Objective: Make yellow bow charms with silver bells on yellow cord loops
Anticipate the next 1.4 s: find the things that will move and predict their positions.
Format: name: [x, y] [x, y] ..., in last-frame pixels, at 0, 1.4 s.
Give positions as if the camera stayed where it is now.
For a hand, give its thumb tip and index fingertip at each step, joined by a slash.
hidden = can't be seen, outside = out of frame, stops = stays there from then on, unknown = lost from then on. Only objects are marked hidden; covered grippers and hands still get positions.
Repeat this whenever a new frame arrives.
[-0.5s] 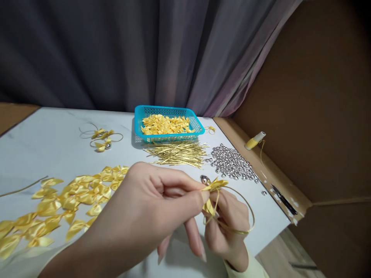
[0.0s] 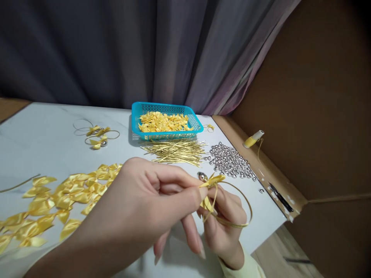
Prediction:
left hand: [206, 197]/[215, 217] [212, 191]/[218, 203]

